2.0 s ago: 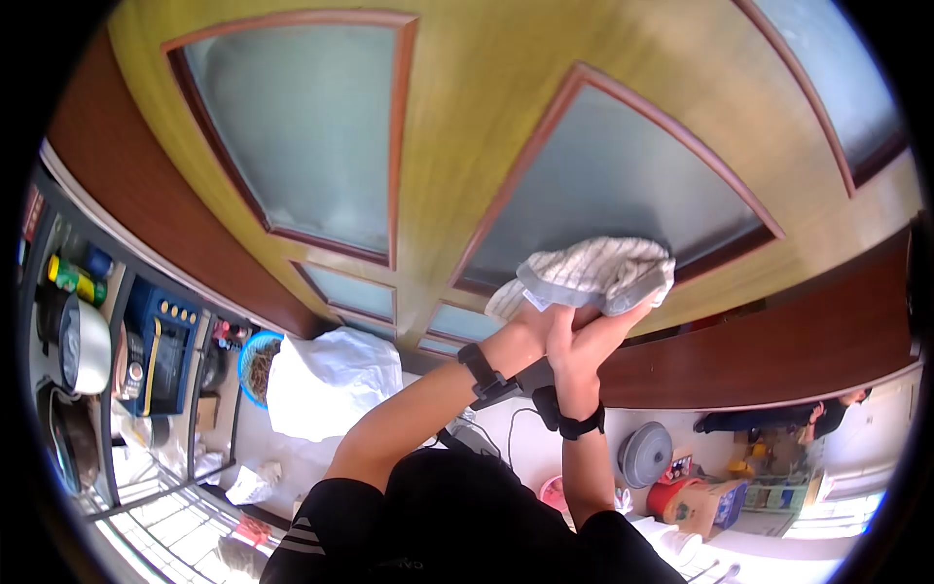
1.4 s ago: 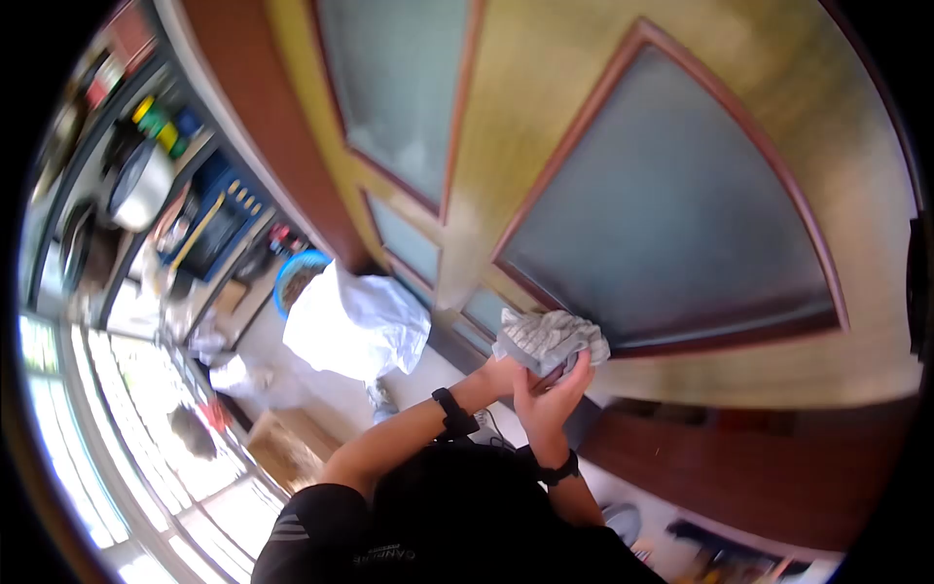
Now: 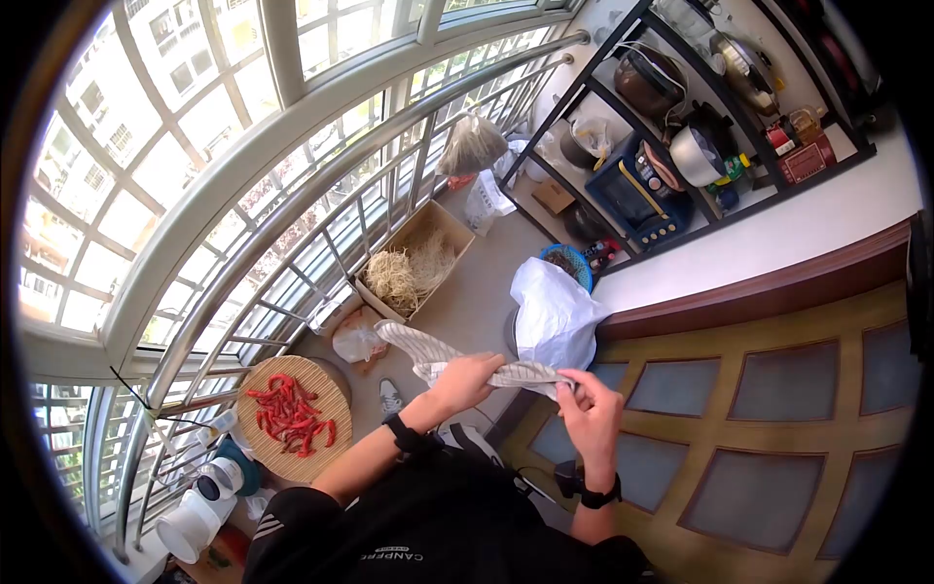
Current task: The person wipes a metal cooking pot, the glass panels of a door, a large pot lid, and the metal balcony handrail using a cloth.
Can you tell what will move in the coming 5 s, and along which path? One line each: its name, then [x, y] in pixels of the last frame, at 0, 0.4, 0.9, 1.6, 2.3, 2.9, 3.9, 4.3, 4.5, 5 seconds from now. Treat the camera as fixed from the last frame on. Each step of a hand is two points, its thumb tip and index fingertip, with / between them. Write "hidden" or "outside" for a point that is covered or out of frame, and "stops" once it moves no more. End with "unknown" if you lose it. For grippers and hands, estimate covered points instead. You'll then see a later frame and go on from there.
striped beige cloth: [460, 365] [487, 362] [512, 320] [498, 300] [527, 277] [430, 368] [440, 461] [374, 412] [314, 342] [253, 236]
left hand: [497, 383]/[502, 365] [478, 376]/[485, 363] [503, 344]/[501, 330] [489, 324]/[487, 311] [514, 309]/[505, 289] [410, 391]/[408, 361] [409, 464]/[383, 461] [330, 398]/[305, 405] [262, 319]/[242, 329] [258, 258]/[232, 237]
right hand: [569, 386]/[568, 375] [814, 470]/[779, 482] [834, 296]/[821, 273] [834, 241]/[832, 223] [526, 297]/[518, 254] [471, 375]/[460, 365] [495, 460]/[499, 450] [436, 406]/[437, 395] [374, 307]/[374, 295] [251, 248]/[245, 223]

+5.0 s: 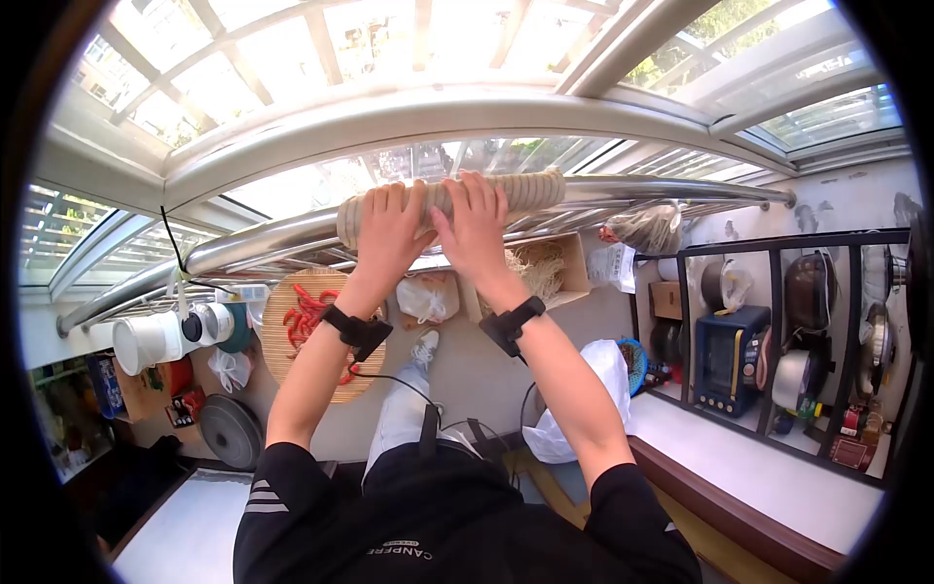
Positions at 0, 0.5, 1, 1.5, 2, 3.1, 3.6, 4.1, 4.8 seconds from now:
striped beige cloth: [445, 201] [484, 193] [629, 185] [654, 187] [649, 189] [637, 189] [524, 383] [373, 438] [322, 542]
left hand: [432, 225]/[419, 183] [456, 207]/[457, 182] [602, 191]/[606, 177] [652, 201]/[645, 181] [647, 201]/[642, 179] [648, 194]/[654, 175] [516, 376]/[523, 366] [380, 463]/[372, 450] [316, 554]/[310, 550]
right hand: [435, 214]/[446, 180] [475, 210]/[480, 178] [632, 199]/[642, 176] [821, 300]/[831, 292] [837, 293]/[849, 288] [653, 197]/[660, 177] [528, 388]/[533, 365] [420, 449]/[422, 437] [327, 530]/[323, 521]

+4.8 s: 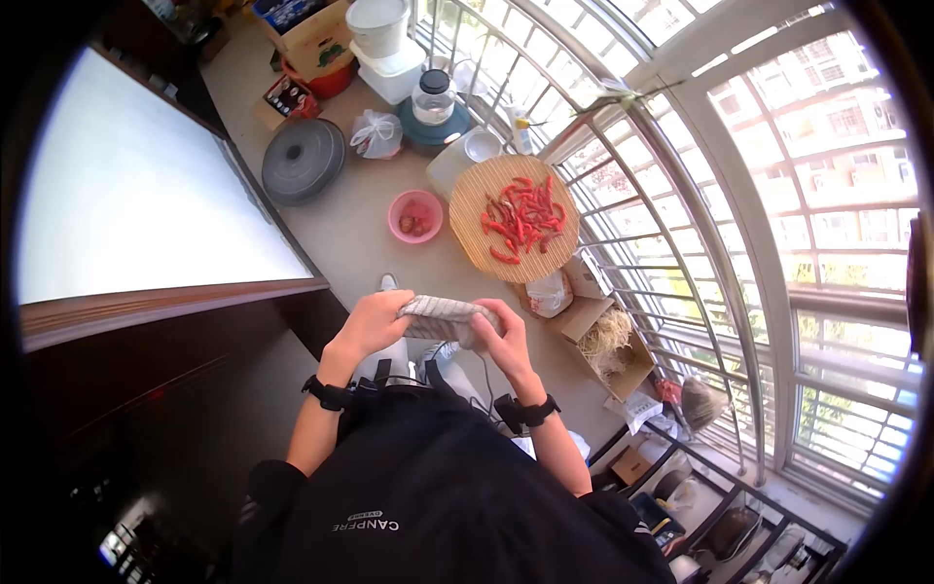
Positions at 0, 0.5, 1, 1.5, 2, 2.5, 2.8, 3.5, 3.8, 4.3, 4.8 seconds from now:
striped beige cloth: [444, 320] [329, 239] [294, 174] [323, 110] [342, 122] [338, 149] [349, 166] [342, 138] [344, 136] [337, 125] [354, 111]
large grey metal pot lid: [304, 161] [304, 161] [304, 161] [304, 161] [304, 161] [304, 161] [304, 161] [302, 161] [302, 159] [291, 149] [298, 127]
left hand: [415, 321]/[407, 310] [301, 229]/[300, 234] [282, 168]/[280, 175] [269, 149]/[271, 150] [261, 187]/[263, 191] [264, 185]/[262, 196] [263, 186]/[265, 199] [263, 166]/[263, 182] [265, 163]/[264, 180] [249, 151]/[247, 171] [247, 126]/[246, 144]
right hand: [473, 317]/[474, 307] [355, 226]/[357, 227] [297, 183]/[302, 172] [325, 102]/[333, 101] [346, 110]/[356, 108] [340, 148]/[343, 150] [350, 156]/[352, 158] [335, 129]/[337, 134] [333, 124]/[341, 134] [327, 111]/[333, 123] [351, 92]/[356, 105]

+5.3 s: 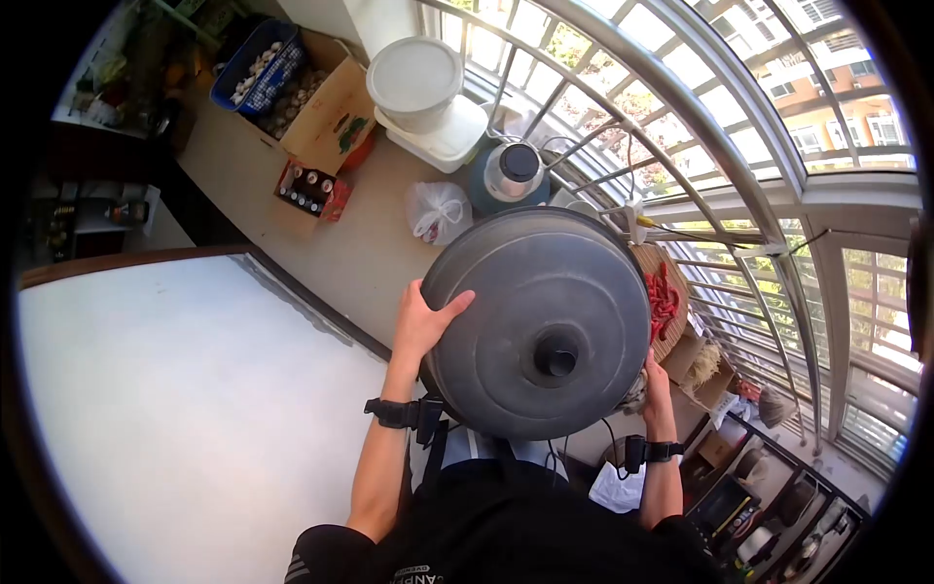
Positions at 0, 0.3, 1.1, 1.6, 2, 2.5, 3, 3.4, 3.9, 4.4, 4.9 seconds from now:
striped beige cloth: [636, 391] [661, 466] [634, 536] [648, 556] [670, 553] [704, 541] [703, 522] [697, 510] [692, 496] [696, 480] [693, 465]
large grey metal pot lid: [536, 324] [623, 374] [667, 466] [685, 501] [704, 500] [731, 489] [726, 473] [712, 464] [699, 454] [689, 446] [679, 438]
left hand: [475, 299]/[434, 284] [623, 344]/[567, 300] [722, 448]/[707, 415] [730, 484]/[726, 458] [745, 476]/[741, 454] [764, 467]/[762, 446] [757, 455]/[754, 437] [739, 444]/[735, 426] [720, 436]/[715, 422] [698, 432]/[689, 422] [681, 435]/[672, 423]
right hand: [654, 352]/[632, 354] [693, 435]/[673, 428] [666, 523]/[653, 515] [670, 546]/[662, 540] [686, 549]/[681, 542] [714, 537]/[710, 531] [710, 516]/[707, 512] [703, 504]/[698, 502] [700, 488]/[692, 487] [702, 469]/[695, 469] [699, 454]/[692, 455]

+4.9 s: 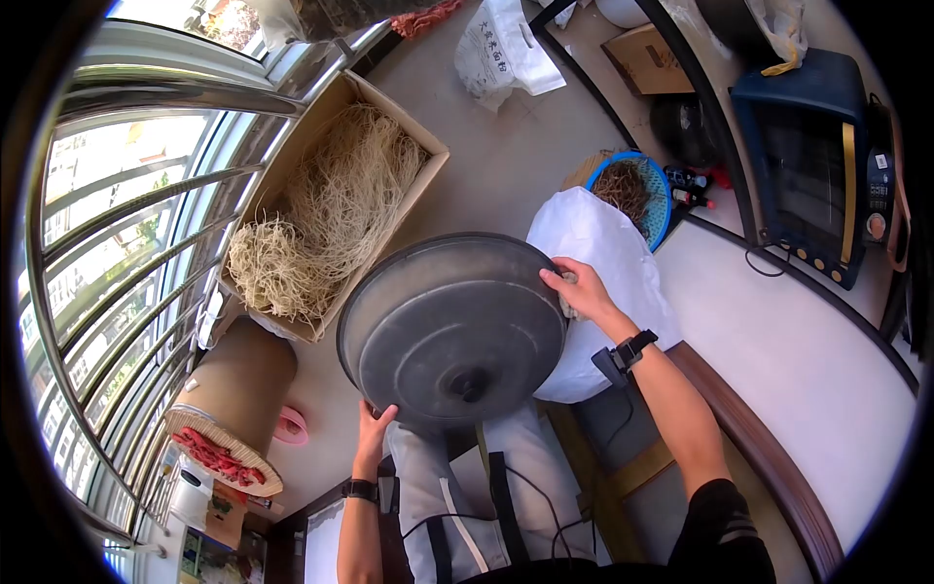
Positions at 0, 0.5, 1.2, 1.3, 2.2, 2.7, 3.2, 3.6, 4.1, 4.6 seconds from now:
striped beige cloth: [569, 296] [592, 269] [583, 265] [582, 265] [539, 311] [436, 403] [404, 380] [401, 361] [406, 350] [412, 347]
large grey metal pot lid: [452, 330] [471, 294] [469, 286] [466, 286] [423, 360] [362, 433] [349, 415] [348, 396] [345, 383] [349, 378]
left hand: [393, 406]/[378, 391] [403, 379]/[387, 366] [395, 358]/[384, 350] [394, 357]/[382, 348] [383, 431]/[375, 418] [332, 473]/[348, 458] [319, 453]/[340, 443] [318, 432]/[338, 426] [309, 417]/[327, 411] [309, 409]/[328, 405]
right hand: [543, 273]/[549, 266] [566, 237]/[567, 237] [557, 230]/[560, 232] [555, 229]/[559, 231] [497, 290]/[511, 273] [398, 387]/[414, 372] [371, 371]/[393, 357] [370, 349]/[388, 341] [374, 334]/[391, 329] [382, 331]/[396, 328]

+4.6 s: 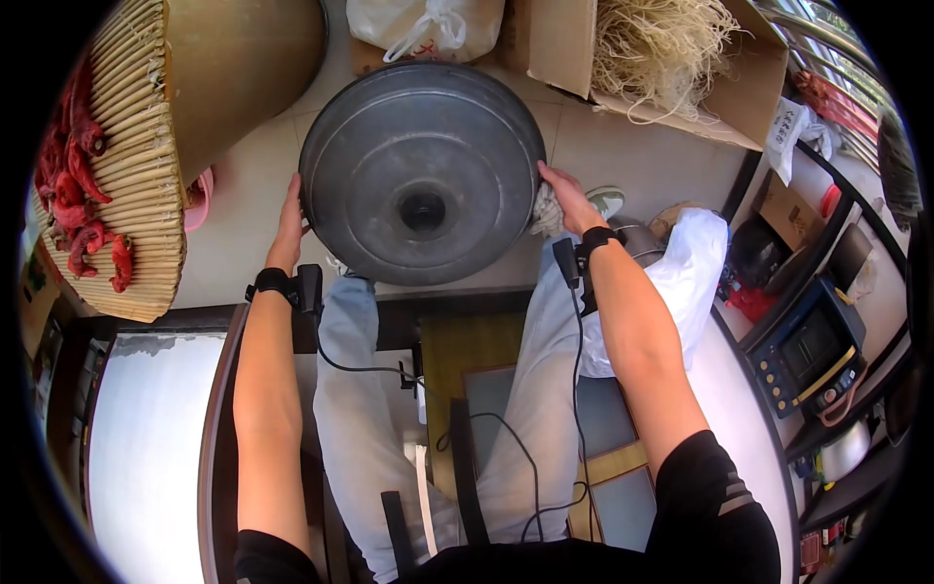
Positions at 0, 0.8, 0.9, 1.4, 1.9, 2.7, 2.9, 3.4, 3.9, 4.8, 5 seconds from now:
striped beige cloth: [547, 209] [543, 210] [542, 212] [553, 225] [677, 247] [750, 254] [742, 226] [760, 166] [778, 169] [805, 173] [813, 184]
large grey metal pot lid: [422, 174] [423, 173] [423, 175] [457, 155] stops
small white printed flour bag: [787, 137] [787, 137] [787, 137] [787, 137] [787, 137] [787, 137] [787, 137] [787, 137] [779, 145] [810, 147] [813, 161]
left hand: [295, 173]/[312, 186] [293, 181]/[303, 183] [294, 186]/[302, 189] [371, 257]/[352, 252] [669, 276]/[662, 241] [747, 250]/[735, 248] [748, 229]/[738, 222] [766, 187]/[752, 155] [784, 188]/[771, 158] [813, 174]/[808, 164] [819, 186]/[814, 173]
right hand: [540, 162]/[530, 170] [538, 164]/[531, 172] [537, 166]/[532, 173] [561, 201]/[565, 199] [681, 247]/[673, 252] [758, 268]/[752, 263] [764, 248]/[762, 244] [791, 188]/[784, 189] [782, 186]/[777, 188] [805, 187]/[804, 188] [811, 194]/[810, 196]

